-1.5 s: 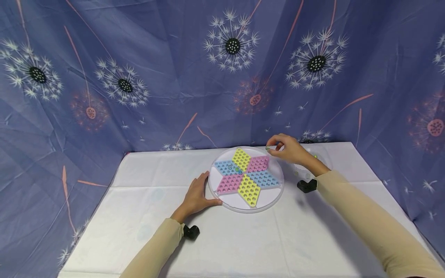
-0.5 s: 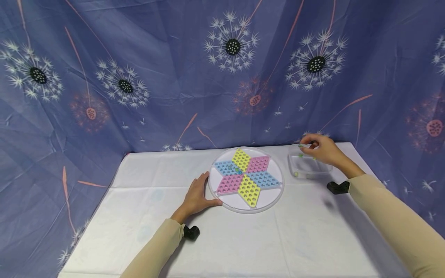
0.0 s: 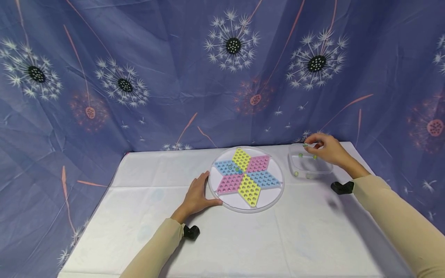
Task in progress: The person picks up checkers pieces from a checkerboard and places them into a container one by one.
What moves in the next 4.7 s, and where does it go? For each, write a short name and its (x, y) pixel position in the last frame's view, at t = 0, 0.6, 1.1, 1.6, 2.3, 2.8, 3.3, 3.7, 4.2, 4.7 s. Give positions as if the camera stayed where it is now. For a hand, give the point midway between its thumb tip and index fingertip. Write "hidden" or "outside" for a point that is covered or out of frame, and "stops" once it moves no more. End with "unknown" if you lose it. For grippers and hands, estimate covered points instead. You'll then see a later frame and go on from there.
green glass marble: (306, 145) (303, 145) (298, 151) (298, 152) (297, 165) stops
right hand: (310, 146) (307, 147) (302, 153) (301, 154) (300, 152) (300, 151) (295, 147) (291, 145) (287, 145) (275, 148)

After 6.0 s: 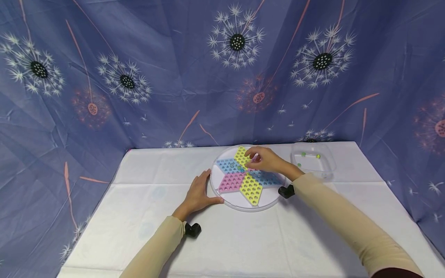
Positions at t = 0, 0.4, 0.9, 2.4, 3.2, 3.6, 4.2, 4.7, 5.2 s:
blue glass marble: (242, 170) (242, 170) (242, 170) (243, 171) (245, 163) (244, 153) (243, 151) (246, 149) (257, 148)
right hand: (249, 162) (247, 169) (247, 173) (247, 173) (249, 164) (248, 155) (246, 152) (249, 152) (262, 150)

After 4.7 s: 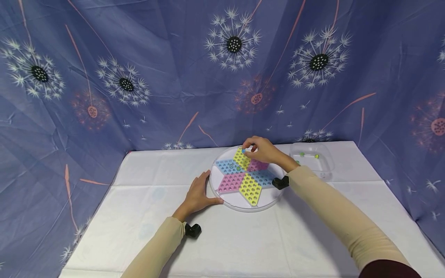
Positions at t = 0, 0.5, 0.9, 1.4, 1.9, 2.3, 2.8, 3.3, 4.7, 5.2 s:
blue glass marble: (244, 150) (256, 149) (272, 147) (293, 144) (304, 145) (303, 147) (299, 152) (299, 154) (294, 155) (294, 155)
right hand: (248, 153) (260, 151) (276, 148) (298, 146) (308, 147) (306, 148) (303, 153) (303, 156) (297, 148) (291, 141)

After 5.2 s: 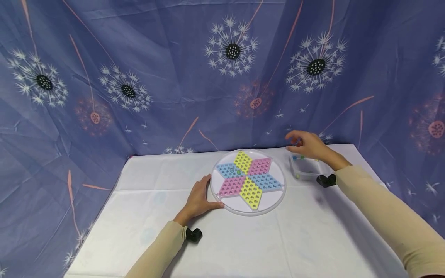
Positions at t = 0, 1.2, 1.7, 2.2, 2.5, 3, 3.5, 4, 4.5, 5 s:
right hand: (290, 145) (259, 152) (247, 158) (242, 164) (241, 169) (242, 173) (242, 173) (242, 174) (242, 174) (242, 169)

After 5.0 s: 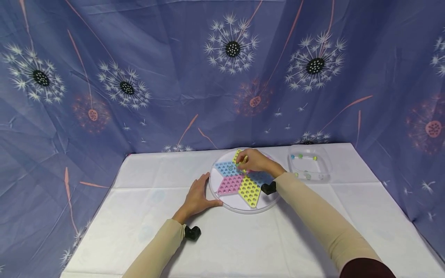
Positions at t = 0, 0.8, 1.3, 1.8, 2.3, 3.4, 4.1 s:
green glass marble: (237, 164) (234, 156) (235, 156) (247, 152) (267, 149) (295, 152) (296, 157)
right hand: (241, 167) (238, 157) (239, 157) (251, 155) (271, 150) (299, 153) (298, 159)

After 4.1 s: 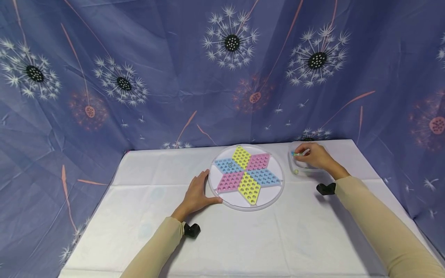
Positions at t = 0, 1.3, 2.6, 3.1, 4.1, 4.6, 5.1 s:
right hand: (299, 156) (299, 152) (283, 139) (271, 141) (244, 153) (236, 158) (233, 166)

